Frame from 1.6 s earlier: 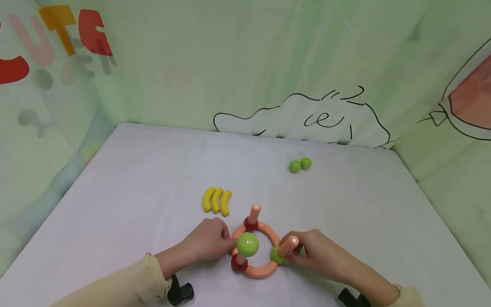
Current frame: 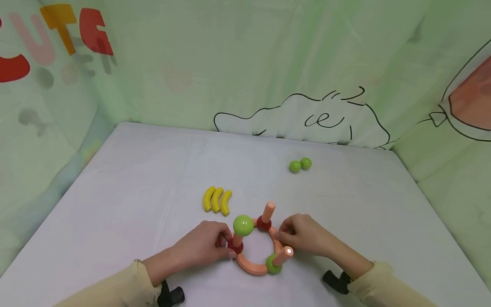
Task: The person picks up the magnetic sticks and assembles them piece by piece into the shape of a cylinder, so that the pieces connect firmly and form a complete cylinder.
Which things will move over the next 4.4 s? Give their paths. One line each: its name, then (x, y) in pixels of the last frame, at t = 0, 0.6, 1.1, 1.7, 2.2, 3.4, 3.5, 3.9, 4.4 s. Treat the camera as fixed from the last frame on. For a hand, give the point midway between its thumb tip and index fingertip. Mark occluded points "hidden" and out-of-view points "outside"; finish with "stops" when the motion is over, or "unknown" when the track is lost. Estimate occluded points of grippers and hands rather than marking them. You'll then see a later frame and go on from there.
green magnetic ball: (243, 225) (240, 215) (240, 216) (240, 216) stops
left hand: (245, 250) (244, 240) stops
right hand: (288, 240) (289, 249) (288, 248) (289, 248) (290, 246) (278, 232) (278, 232) (278, 233) (289, 244)

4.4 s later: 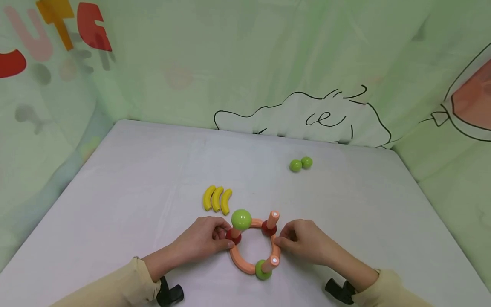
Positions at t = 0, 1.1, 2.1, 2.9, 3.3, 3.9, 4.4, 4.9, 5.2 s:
green magnetic ball: (295, 165) (295, 165) (295, 165) (295, 165) (295, 165) (295, 165) (295, 165) (294, 175) (292, 185)
right hand: (289, 244) (287, 245) (277, 230) (277, 232) (276, 233) (285, 224) (308, 167) (304, 175) (300, 186)

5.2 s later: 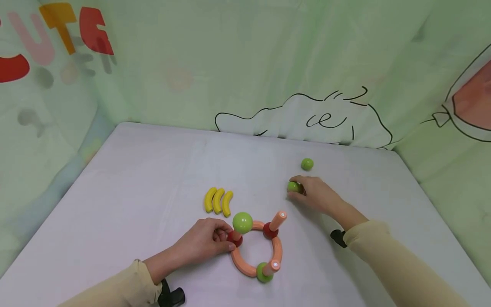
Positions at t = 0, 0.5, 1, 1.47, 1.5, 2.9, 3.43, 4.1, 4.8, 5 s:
green magnetic ball: (293, 187) (300, 192) (292, 241) (281, 261) (280, 261) (280, 264) (279, 263) (279, 263) (289, 256) (294, 251)
right hand: (301, 188) (308, 196) (296, 245) (286, 265) (286, 265) (289, 267) (289, 266) (295, 255) (292, 247) (292, 242)

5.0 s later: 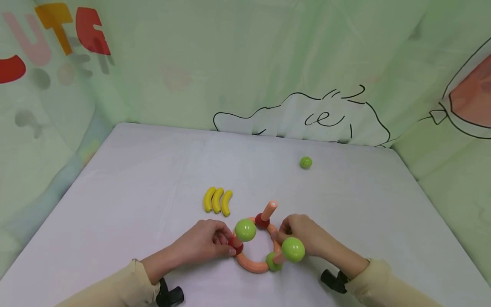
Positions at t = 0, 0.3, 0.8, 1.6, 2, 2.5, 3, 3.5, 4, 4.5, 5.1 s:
green magnetic ball: (245, 229) (246, 231) (246, 233) (247, 234) (253, 242) (256, 245) (257, 246) (256, 245) (250, 252) (255, 252) (254, 256)
green magnetic ball: (293, 249) (294, 243) (295, 240) (295, 239) (298, 231) (298, 228) stops
left hand: (245, 248) (244, 250) (240, 247) (243, 232) (242, 242) (241, 246) (241, 246) (242, 245) (243, 249) stops
right hand: (291, 241) (288, 236) (288, 230) (286, 258) (290, 250) (290, 248) (290, 262) (252, 267) (253, 269) stops

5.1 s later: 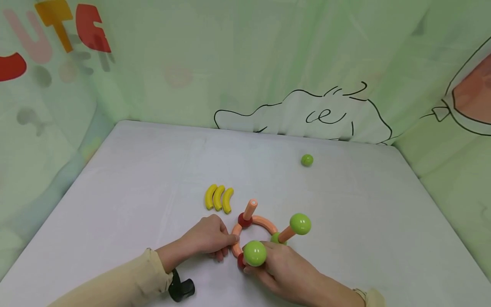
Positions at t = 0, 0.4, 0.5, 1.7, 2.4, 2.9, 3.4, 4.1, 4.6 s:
green magnetic ball: (255, 253) (255, 254) (256, 254) (255, 253) (255, 255) (260, 261) stops
green magnetic ball: (300, 223) (300, 224) (300, 224) (294, 225) (292, 224) (288, 221) stops
yellow curved magnetic stick: (227, 200) (227, 200) (227, 200) (227, 200) (227, 200) (227, 200) (227, 200) (234, 202) (252, 204)
left hand: (245, 246) (245, 246) (245, 246) (245, 247) (244, 248) (242, 256) stops
right hand: (257, 268) (301, 254) (303, 246) (293, 241) (295, 250) (285, 243) (289, 222) (252, 200) (267, 202)

